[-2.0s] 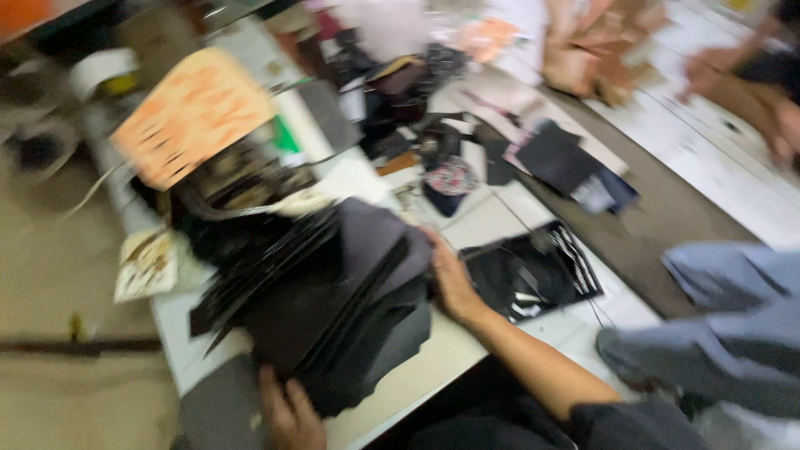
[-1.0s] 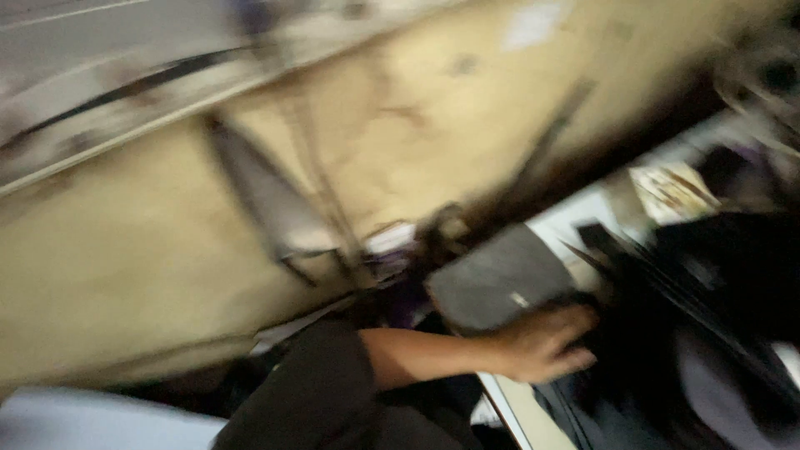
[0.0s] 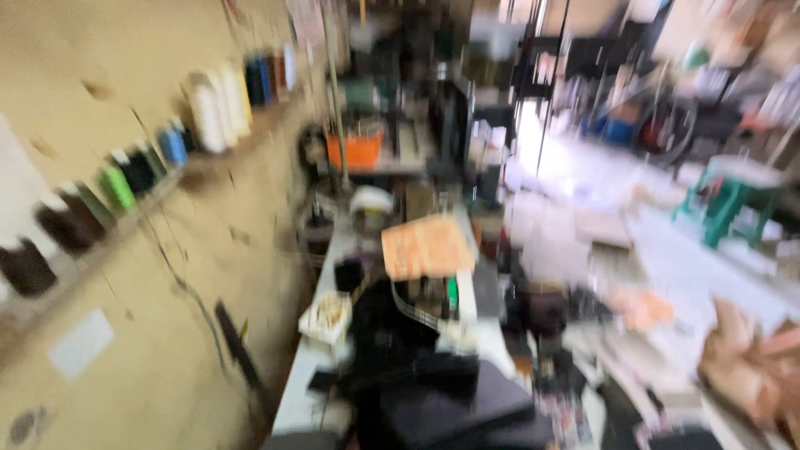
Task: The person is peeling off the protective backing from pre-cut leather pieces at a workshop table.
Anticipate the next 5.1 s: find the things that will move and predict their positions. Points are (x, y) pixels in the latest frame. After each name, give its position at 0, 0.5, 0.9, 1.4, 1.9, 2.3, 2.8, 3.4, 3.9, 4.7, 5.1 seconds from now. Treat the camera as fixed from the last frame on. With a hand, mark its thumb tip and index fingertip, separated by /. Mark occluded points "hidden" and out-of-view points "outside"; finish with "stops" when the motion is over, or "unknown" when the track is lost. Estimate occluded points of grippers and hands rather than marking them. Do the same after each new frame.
black leather flap with peelable backing: hidden hidden hidden hidden hidden hidden (414, 344) outside outside outside outside
right hand: (543, 435)/(530, 409) (544, 427)/(529, 400) outside outside (476, 392)/(475, 372) (468, 415)/(464, 397) (488, 413)/(484, 392) outside outside outside outside

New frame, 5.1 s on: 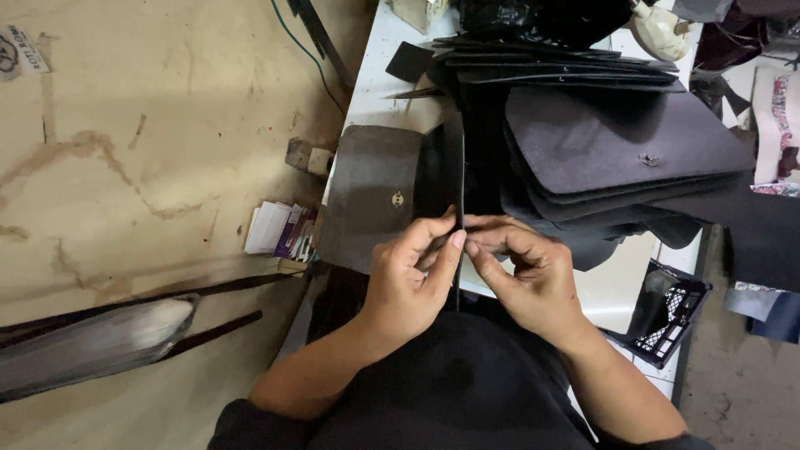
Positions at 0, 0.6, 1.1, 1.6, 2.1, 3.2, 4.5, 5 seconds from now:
black leather flap with peelable backing: (445, 200) (443, 203) (448, 204) (446, 224) (443, 189) (471, 193) (462, 194) (462, 193)
left hand: (459, 240)/(458, 217) (452, 242)/(459, 231) (458, 250)/(463, 232) (467, 250)/(418, 140) (423, 178)/(367, 139) (487, 272)/(492, 263) (477, 277)/(482, 270) (479, 278)/(484, 274)
right hand: (468, 247)/(467, 247) (467, 239)/(466, 244) (475, 240)/(471, 231) (489, 252)/(478, 242) (499, 258)/(498, 246) (496, 265)/(493, 259) (491, 272)/(488, 271) (493, 273)/(488, 267)

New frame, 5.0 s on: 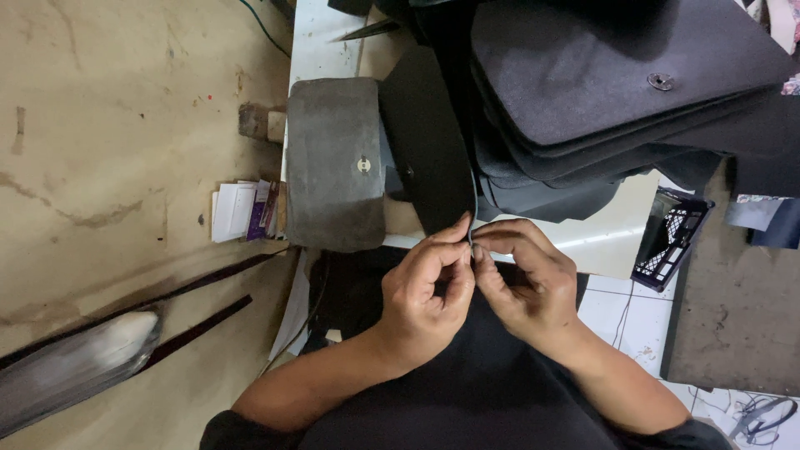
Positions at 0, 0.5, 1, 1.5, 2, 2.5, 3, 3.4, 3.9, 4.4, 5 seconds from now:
left hand: (464, 255)/(470, 250) (468, 255)/(474, 250) (469, 251)/(477, 243) (475, 253)/(482, 245) (474, 252)/(479, 243) (476, 251)/(478, 246) (475, 251)/(480, 243) (479, 250)/(483, 239) (475, 251)/(473, 239) (469, 253)/(469, 240) (454, 275)/(457, 239)
right hand: (480, 248)/(473, 242) (482, 252)/(475, 248) (486, 245)/(483, 244) (488, 246)/(482, 246) (492, 241)/(488, 244) (487, 246)/(483, 242) (483, 254)/(482, 244) (486, 251)/(480, 244) (486, 247)/(481, 244) (483, 245)/(476, 239) (454, 245)/(468, 201)

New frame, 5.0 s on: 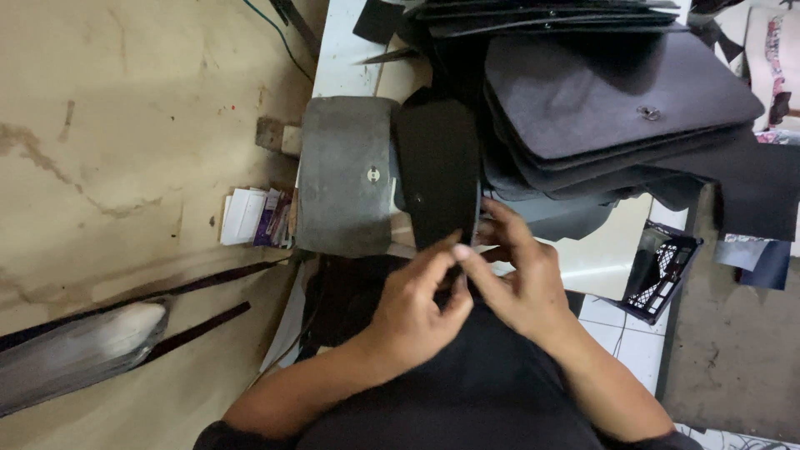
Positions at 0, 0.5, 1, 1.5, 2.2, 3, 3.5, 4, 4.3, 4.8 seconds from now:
black leather flap with peelable backing: (439, 181) (447, 223) (462, 186) (488, 183) (490, 188) (487, 193) (488, 190) (487, 190) (487, 193) (488, 197)
left hand: (459, 280)/(464, 246) (430, 207)/(443, 193) (496, 230)/(490, 214) (511, 231)/(512, 219) (518, 235)/(519, 230) (512, 232)/(511, 239) stops
right hand: (461, 251)/(475, 212) (482, 269)/(488, 245) (515, 240)/(506, 223) (525, 229)/(524, 222) (534, 237)/(528, 232) (532, 237)/(527, 232) (527, 240)/(529, 235) (522, 235)/(519, 225) (530, 235)/(524, 238) (533, 233)/(526, 233)

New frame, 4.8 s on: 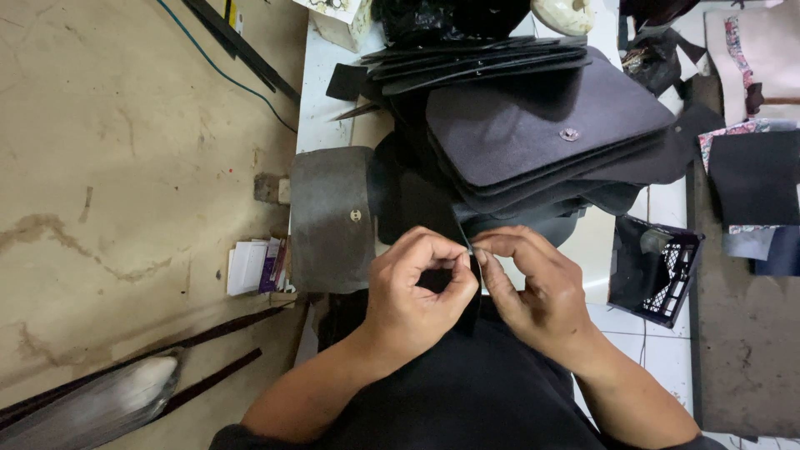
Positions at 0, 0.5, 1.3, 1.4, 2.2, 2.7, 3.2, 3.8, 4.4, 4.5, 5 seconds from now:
black leather flap with peelable backing: (438, 225) (425, 235) (431, 235) (432, 233) (454, 258) (470, 258) (463, 244) (458, 245) (452, 253) (445, 254) (516, 308)
left hand: (460, 257)/(462, 258) (463, 267)/(463, 278) (480, 260)/(478, 282) (478, 270)/(469, 292) (486, 300)/(468, 316) (491, 309)/(491, 322) (493, 280)/(478, 307) (502, 289)/(499, 308) (500, 291)/(481, 318) (512, 291)/(475, 309) (483, 316)/(442, 334)
right hand: (482, 252)/(475, 252) (476, 258)/(479, 264) (491, 264)/(486, 259) (490, 277)/(488, 265) (496, 308)/(504, 304) (545, 263)/(540, 254) (506, 295)/(499, 270) (524, 279)/(514, 280) (499, 276)/(485, 252) (509, 284)/(494, 263) (608, 219)/(592, 232)

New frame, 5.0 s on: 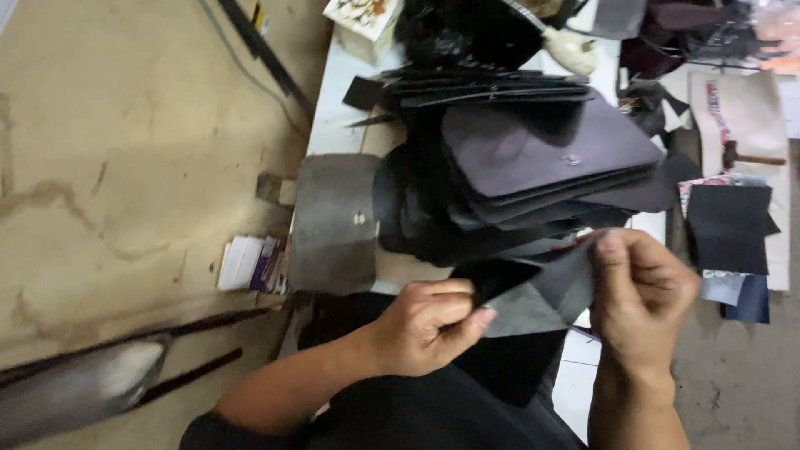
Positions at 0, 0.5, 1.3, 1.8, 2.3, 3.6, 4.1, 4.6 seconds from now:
black leather flap with peelable backing: (519, 312) (509, 288) (516, 263) (479, 225) (501, 260) (491, 218) (457, 239) (488, 274)
left hand: (491, 314)/(449, 331) (506, 266)/(463, 277) (496, 294)/(488, 315) (517, 280)/(487, 286) (450, 278)/(416, 320) (410, 241)/(415, 166) (417, 226)/(421, 199) (481, 258)/(469, 257)
right hand: (608, 238)/(592, 249) (553, 277)/(545, 269) (543, 254)/(547, 274) (503, 284)/(515, 301) (587, 243)/(598, 266) (524, 293)/(565, 314) (507, 296)/(538, 305) (503, 256)/(536, 200)

